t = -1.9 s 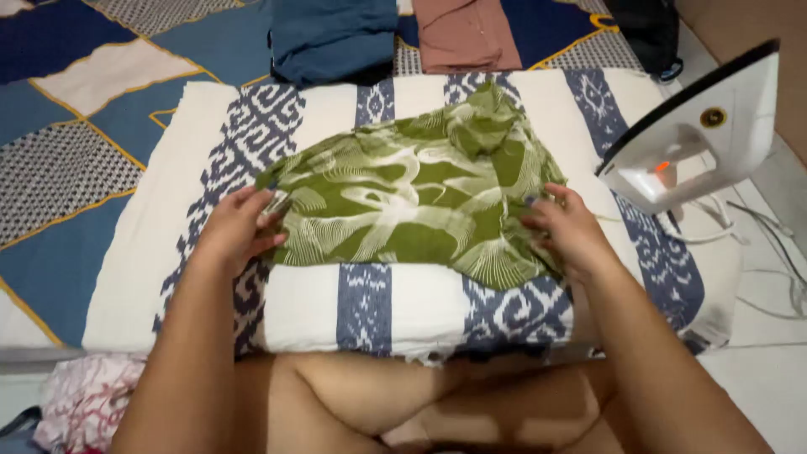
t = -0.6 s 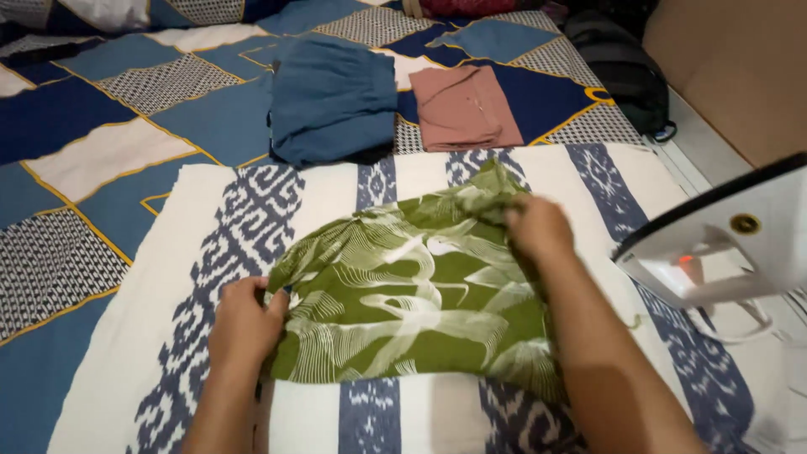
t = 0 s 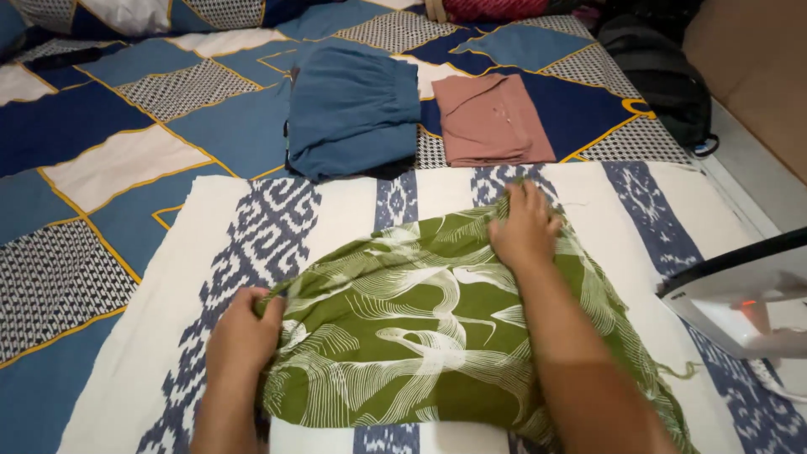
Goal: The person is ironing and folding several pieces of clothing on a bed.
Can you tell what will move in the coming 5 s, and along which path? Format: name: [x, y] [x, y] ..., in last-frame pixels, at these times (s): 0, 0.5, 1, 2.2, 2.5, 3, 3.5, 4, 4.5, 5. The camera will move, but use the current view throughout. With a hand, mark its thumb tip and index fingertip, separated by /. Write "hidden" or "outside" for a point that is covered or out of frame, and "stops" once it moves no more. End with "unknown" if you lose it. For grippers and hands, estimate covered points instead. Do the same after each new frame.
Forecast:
white electric iron: [757, 300] [757, 300] [757, 300] [757, 300] [757, 300] [757, 300] [757, 300] outside [554, 244] [524, 218]
left hand: [278, 301]/[266, 299] [293, 264]/[287, 254] [311, 288]/[288, 283] [329, 280]/[322, 252] [413, 280]/[398, 249] [403, 288]/[358, 247] [412, 437]/[368, 337] [314, 337]/[321, 316] [361, 287]/[357, 271] [398, 301]/[344, 250]
right hand: [498, 220]/[513, 184] [527, 179]/[532, 175] [519, 181]/[524, 178] [514, 190]/[511, 180] [441, 255]/[431, 240] [458, 255]/[476, 217] outside/[596, 375] outside [565, 231]/[555, 197] [526, 206]/[524, 187]

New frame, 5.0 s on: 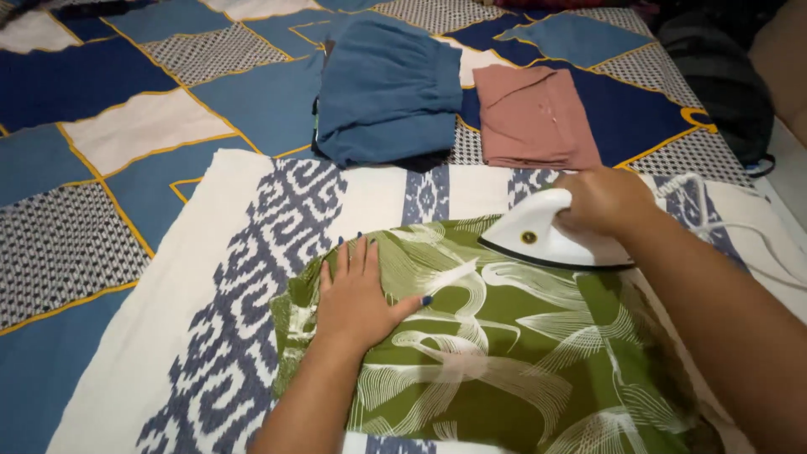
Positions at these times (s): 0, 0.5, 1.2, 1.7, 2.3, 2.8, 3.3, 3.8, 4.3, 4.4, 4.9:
white electric iron: [557, 233] [552, 222] [474, 235] [444, 227] [561, 221] [567, 237] [431, 255] [381, 276] [521, 245] [504, 245] [433, 277]
left hand: [419, 302]/[370, 244] [425, 305]/[367, 242] [423, 308]/[357, 240] [424, 309]/[344, 232] [425, 314]/[344, 233] [364, 321]/[336, 273] [357, 370]/[292, 290] [360, 369]/[273, 287] [362, 370]/[274, 289] [363, 370]/[275, 289] [317, 329]/[262, 285]
right hand: [560, 221]/[560, 200] [554, 206]/[557, 193] [476, 220]/[470, 209] [443, 206]/[444, 199] [565, 207]/[581, 194] [569, 220]/[571, 200] [425, 239]/[431, 227] [378, 264]/[375, 244] [522, 230]/[517, 211] [506, 237]/[501, 218] [428, 268]/[429, 250]

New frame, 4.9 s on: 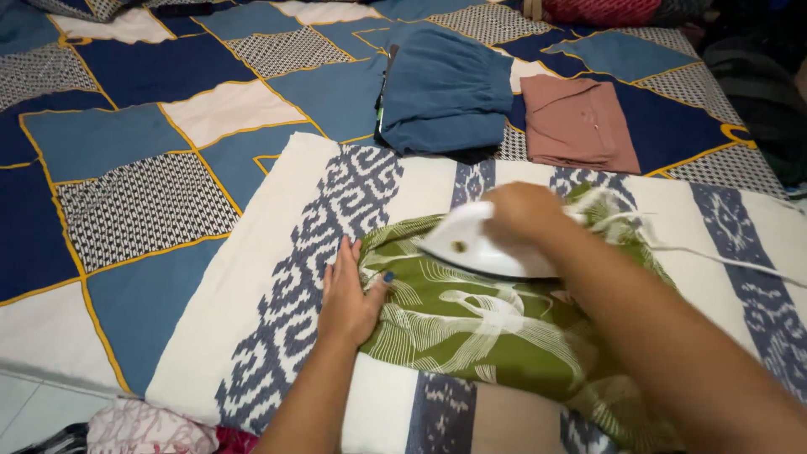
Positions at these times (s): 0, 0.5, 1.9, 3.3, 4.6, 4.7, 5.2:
white electric iron: [485, 243] [558, 286] [438, 292] [474, 346] [609, 405] [681, 431] [617, 376]
left hand: [386, 277]/[342, 237] [359, 293]/[346, 296] [342, 286]/[338, 295] [347, 293]/[345, 297] [343, 293]/[337, 300] stops
right hand: [483, 232]/[483, 219] [561, 278]/[557, 260] [439, 276]/[437, 261] [465, 336]/[468, 313] [619, 404]/[615, 378] [696, 433]/[692, 400] [626, 363]/[627, 340]

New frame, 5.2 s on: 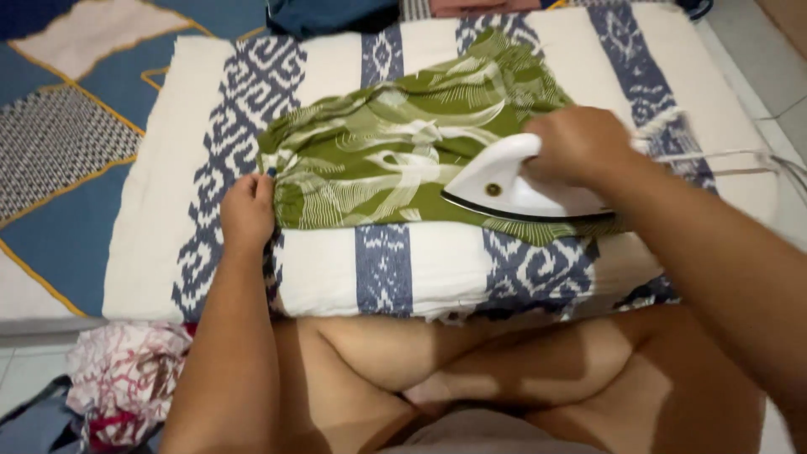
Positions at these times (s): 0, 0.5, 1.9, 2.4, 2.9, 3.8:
green leaf-print garment: [431, 151] [431, 151] [455, 160] [447, 157] [450, 164] [450, 164]
white electric iron: [523, 183] [535, 137] hidden hidden [631, 83] [467, 79]
left hand: [267, 175]/[267, 182] [265, 173]/[266, 181] [527, 58]/[513, 51] [507, 10]/[493, 5] [469, 71]/[473, 67] [380, 144]/[350, 97]
right hand: [528, 167]/[530, 150] [529, 133]/[540, 112] unknown

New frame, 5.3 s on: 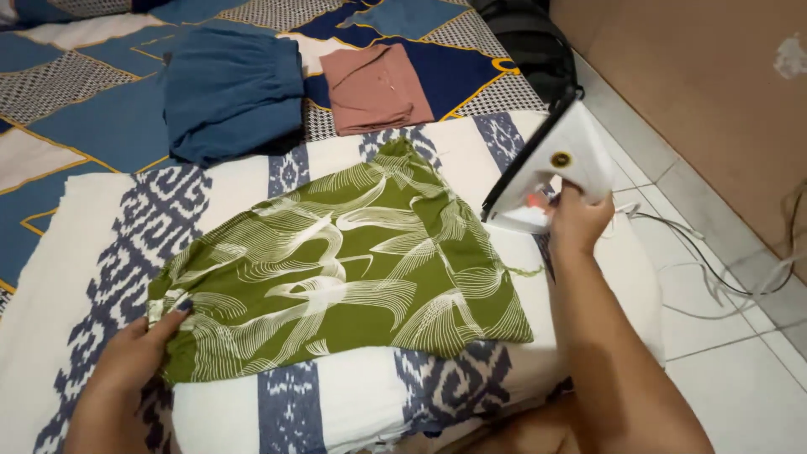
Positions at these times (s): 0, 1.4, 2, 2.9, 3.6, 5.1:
green leaf-print garment: [353, 271] [430, 264] [405, 268] stops
white electric iron: [551, 170] [568, 178] [568, 178] [525, 135] [381, 255] [428, 274]
left hand: [179, 313]/[178, 325] [366, 244]/[341, 230] [376, 349]/[357, 309] [297, 225]/[295, 205] [248, 340]/[251, 329] [237, 343]/[229, 331]
right hand: [567, 173]/[576, 167] [550, 309]/[565, 280] [446, 339]/[444, 271] [555, 125]/[559, 113] [364, 218]/[370, 196] [420, 229]/[424, 201]

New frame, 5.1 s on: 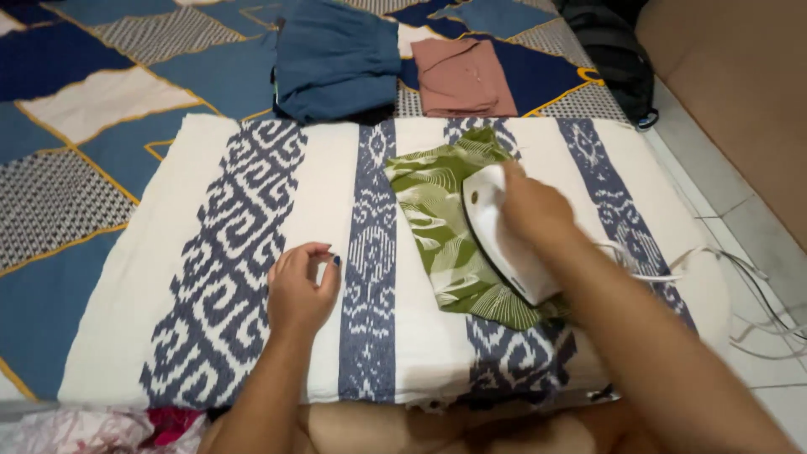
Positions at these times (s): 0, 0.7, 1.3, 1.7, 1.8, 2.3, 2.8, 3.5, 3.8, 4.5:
green leaf-print garment: [456, 237] [456, 237] [456, 237] [456, 237] [456, 237] [456, 237] [487, 238] [483, 243] [484, 247] [478, 242]
white electric iron: [504, 237] [534, 282] [518, 193] [569, 240] [586, 246] [631, 136] [634, 158] stops
left hand: [332, 264]/[326, 253] [342, 268]/[337, 257] [472, 273]/[440, 217] [473, 275]/[442, 216] [472, 271]/[441, 213] [389, 235]/[411, 244] [447, 280]/[451, 275] [438, 291]/[446, 288] [442, 293]/[447, 290] [440, 297]/[448, 287]
right hand: [505, 195]/[511, 173] [538, 235]/[544, 226] [532, 154]/[531, 136] [588, 212]/[583, 187] [606, 213]/[599, 186] [662, 153]/[683, 144] [644, 185]/[654, 179] [642, 181]/[687, 162] [621, 267]/[617, 272] [555, 240]/[573, 258]

